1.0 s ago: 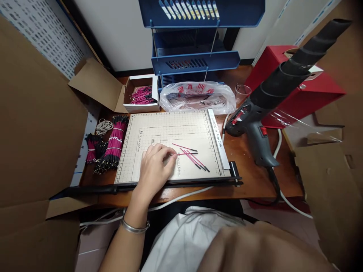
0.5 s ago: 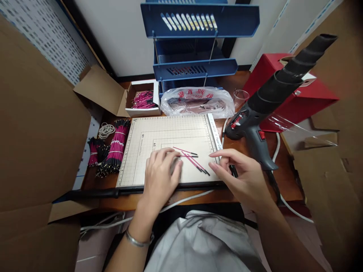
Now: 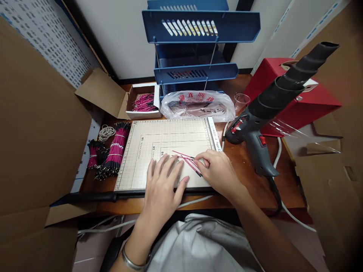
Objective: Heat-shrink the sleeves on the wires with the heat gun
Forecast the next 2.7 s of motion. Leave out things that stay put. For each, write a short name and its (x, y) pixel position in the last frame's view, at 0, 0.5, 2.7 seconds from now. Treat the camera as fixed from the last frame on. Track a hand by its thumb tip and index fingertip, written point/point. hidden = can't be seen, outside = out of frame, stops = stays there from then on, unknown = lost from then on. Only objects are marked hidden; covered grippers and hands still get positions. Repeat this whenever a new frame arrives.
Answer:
few pink wires with black sleeves: (189, 161) (190, 160) (199, 156)
left hand: (184, 177)/(184, 163) (190, 176)/(190, 159) (215, 179)/(208, 157)

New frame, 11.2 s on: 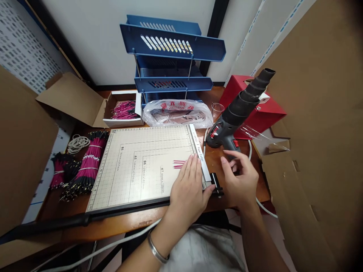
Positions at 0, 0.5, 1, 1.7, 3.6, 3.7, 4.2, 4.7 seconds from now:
dark gray heat gun: (233, 116) (233, 117) (233, 116) (236, 114) hidden (310, 149) (309, 140) (310, 145)
left hand: (214, 185)/(199, 160) (183, 171)/(182, 160) (189, 177)/(183, 155) (188, 177)/(185, 158) (167, 170)/(166, 184) stops
right hand: (224, 158)/(225, 152) (230, 155)/(235, 137) (232, 156)/(236, 137) (251, 114)/(214, 119) unknown

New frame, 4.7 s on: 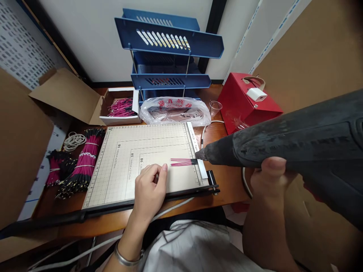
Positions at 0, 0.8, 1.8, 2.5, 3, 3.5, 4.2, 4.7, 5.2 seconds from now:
dark gray heat gun: (303, 142) (305, 140) (292, 124) (311, 139) (290, 133) (285, 130) (286, 131) stops
few pink wires with black sleeves: (184, 162) (184, 162) (184, 162) (183, 162) (174, 164) stops
left hand: (165, 167)/(162, 183) (163, 167)/(162, 183) (166, 169)/(161, 186) (191, 179)/(189, 159) (166, 172)/(164, 167) (168, 167)/(160, 174) (167, 164)/(159, 174) (162, 162)/(154, 171) (164, 161)/(157, 165)
right hand: (250, 159)/(259, 144) (262, 158)/(256, 143) (253, 137)/(251, 125) (295, 150)/(276, 136) (254, 147)/(253, 135) (251, 148)/(251, 133) (245, 149)/(250, 134) (247, 149)/(252, 135) (261, 147)/(257, 130)

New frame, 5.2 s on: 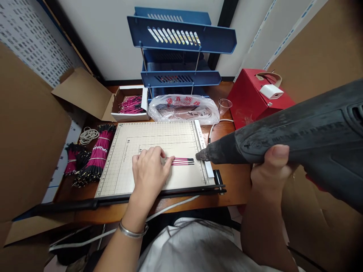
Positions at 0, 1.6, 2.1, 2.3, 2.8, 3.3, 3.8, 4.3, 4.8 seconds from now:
dark gray heat gun: (305, 133) (306, 131) (228, 128) (232, 125) (252, 129) (249, 127) (251, 124) stops
left hand: (170, 158)/(163, 162) (191, 184)/(189, 193) unknown
right hand: (273, 147)/(269, 130) (307, 135)/(264, 125) (256, 115)/(231, 123) (259, 120)/(234, 124) (268, 127)/(242, 118) (253, 127)/(239, 117) (248, 132)/(238, 121) (244, 133)/(218, 140) (222, 157)/(219, 160)

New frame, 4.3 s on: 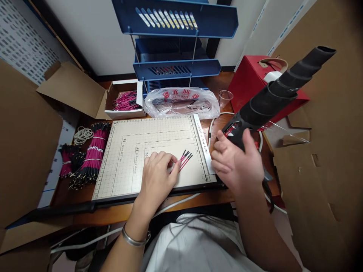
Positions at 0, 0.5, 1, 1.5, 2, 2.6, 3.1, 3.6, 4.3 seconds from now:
few pink wires with black sleeves: (182, 162) (181, 160) (181, 162) (157, 124) (122, 101) hidden hidden hidden hidden
left hand: (178, 161)/(176, 166) (173, 165)/(171, 166) (166, 164)/(172, 169) (153, 128)/(155, 129) (118, 107)/(119, 106) (77, 133)/(76, 129) (64, 170)/(62, 164) (82, 164)/(73, 156) (81, 159)/(74, 154)
right hand: (248, 125)/(219, 134) (223, 153)/(220, 156) (233, 162)/(228, 165) (231, 161)/(225, 165) (230, 161)/(224, 165) stops

